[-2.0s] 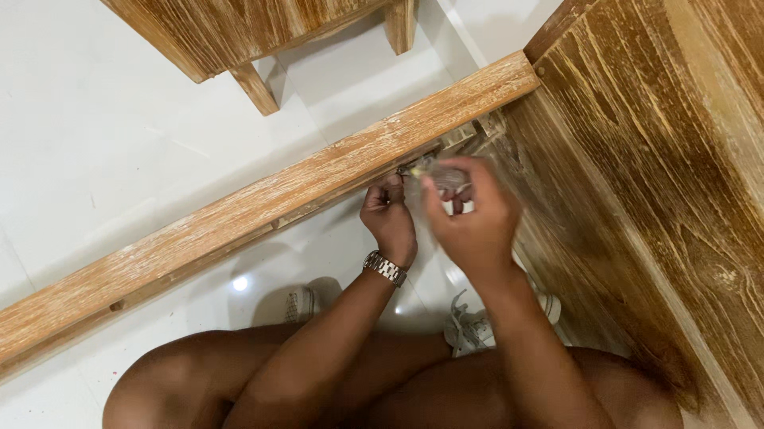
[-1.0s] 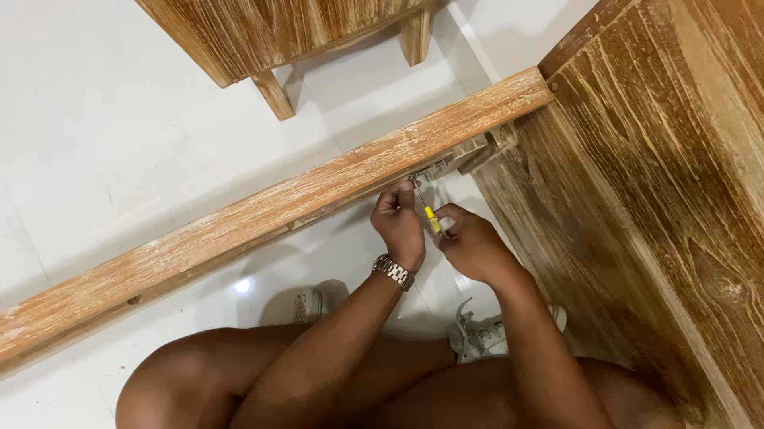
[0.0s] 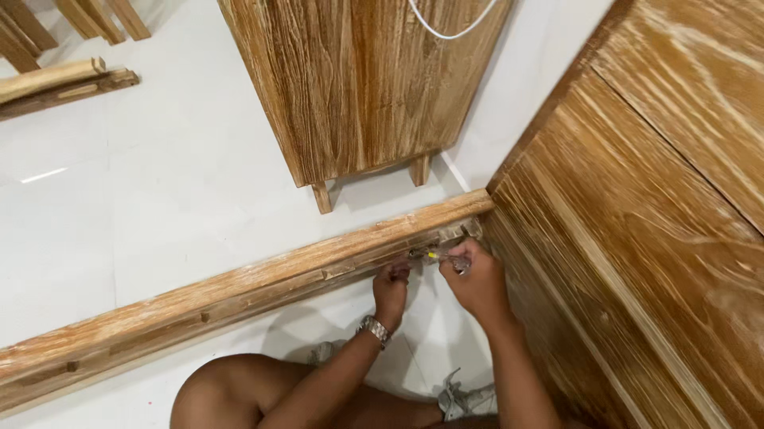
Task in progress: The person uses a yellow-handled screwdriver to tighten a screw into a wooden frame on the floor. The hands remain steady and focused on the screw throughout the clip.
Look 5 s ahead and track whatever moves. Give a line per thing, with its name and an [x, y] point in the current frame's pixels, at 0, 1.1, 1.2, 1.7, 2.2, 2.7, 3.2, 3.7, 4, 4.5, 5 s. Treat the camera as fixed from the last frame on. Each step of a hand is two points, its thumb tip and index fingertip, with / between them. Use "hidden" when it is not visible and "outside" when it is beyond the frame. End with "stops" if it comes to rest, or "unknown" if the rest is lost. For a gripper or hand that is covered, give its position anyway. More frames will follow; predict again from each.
yellow-handled screwdriver: [437, 256] [428, 287] [424, 289] [422, 292] [422, 293] [421, 293] [421, 289] [428, 277] [421, 260] [429, 286] [428, 292]
right hand: [447, 263]/[453, 255] [433, 303]/[427, 295] [430, 302]/[423, 294] [426, 303]/[418, 297] [429, 305]/[422, 297] [428, 306]/[420, 297] [425, 305]/[420, 301] [432, 290]/[446, 283] [420, 273]/[431, 234] [437, 302]/[441, 286] [433, 305]/[429, 301]

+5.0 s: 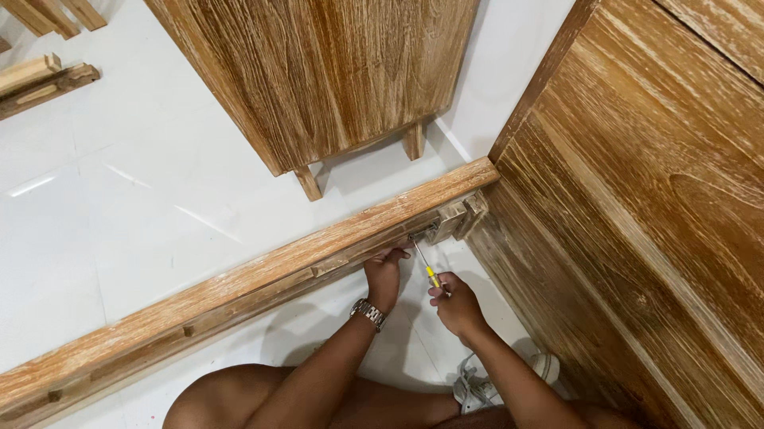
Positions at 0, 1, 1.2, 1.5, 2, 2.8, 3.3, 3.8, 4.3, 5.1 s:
yellow-handled screwdriver: [431, 274] [425, 274] [430, 258] [425, 238] [432, 263] [427, 274] [432, 272] [425, 272] [429, 253] [435, 271]
right hand: [438, 287]/[434, 282] [420, 293]/[434, 286] [430, 277]/[448, 254] [422, 246]/[436, 214] [439, 287]/[448, 270] [434, 290]/[433, 282] [440, 291]/[438, 283] [430, 292]/[432, 282] [432, 269]/[445, 253] [445, 282]/[441, 272]

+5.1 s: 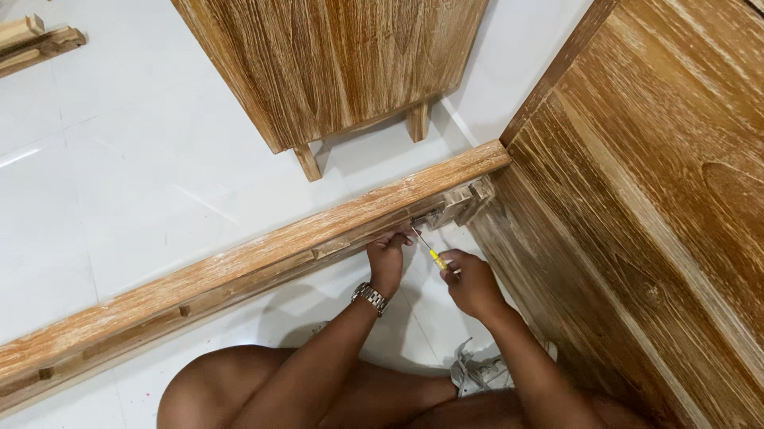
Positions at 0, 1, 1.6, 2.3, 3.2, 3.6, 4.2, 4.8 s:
yellow-handled screwdriver: [436, 257] [429, 255] [431, 253] [428, 215] [446, 260] [435, 255] [427, 255] [435, 242]
right hand: [445, 269]/[441, 258] [435, 268]/[430, 257] [437, 274]/[453, 259] [419, 220]/[426, 205] [466, 278]/[459, 266] [446, 281]/[441, 269] [431, 271]/[423, 266] [444, 256]/[448, 232]

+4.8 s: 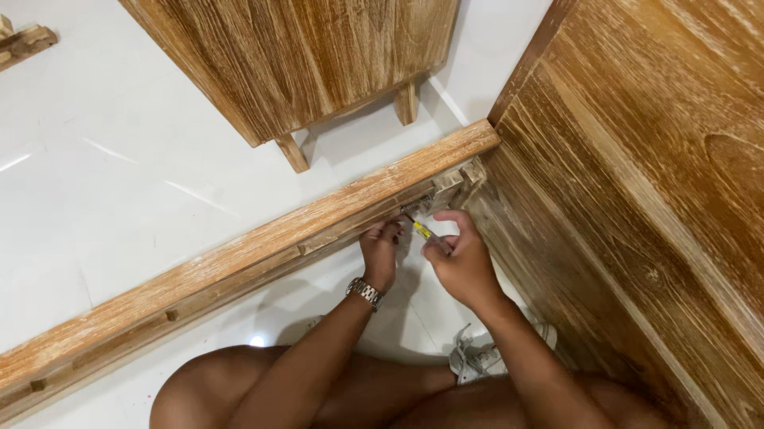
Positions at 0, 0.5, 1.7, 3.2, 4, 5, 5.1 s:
right hand: [434, 247]/[438, 221] [428, 233]/[425, 236] [427, 255]/[435, 251] [432, 259]/[435, 255] [428, 232]/[428, 230] [422, 247]/[424, 233] [424, 248]/[426, 238]

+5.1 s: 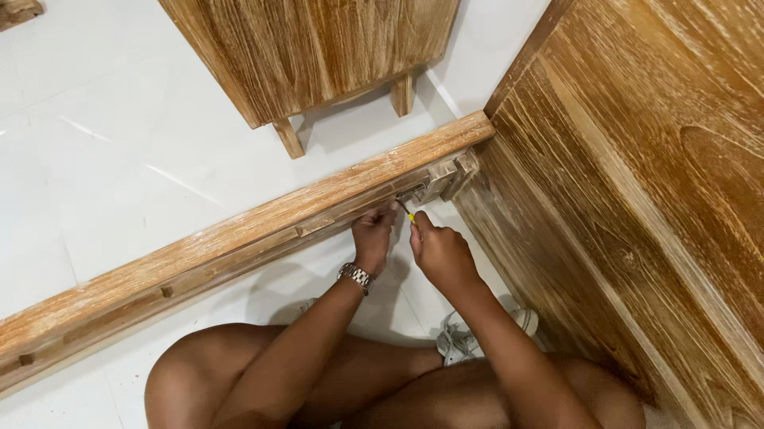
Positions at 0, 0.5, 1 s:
right hand: [417, 232]/[419, 224] [416, 231]/[420, 226] [416, 229]/[420, 239]

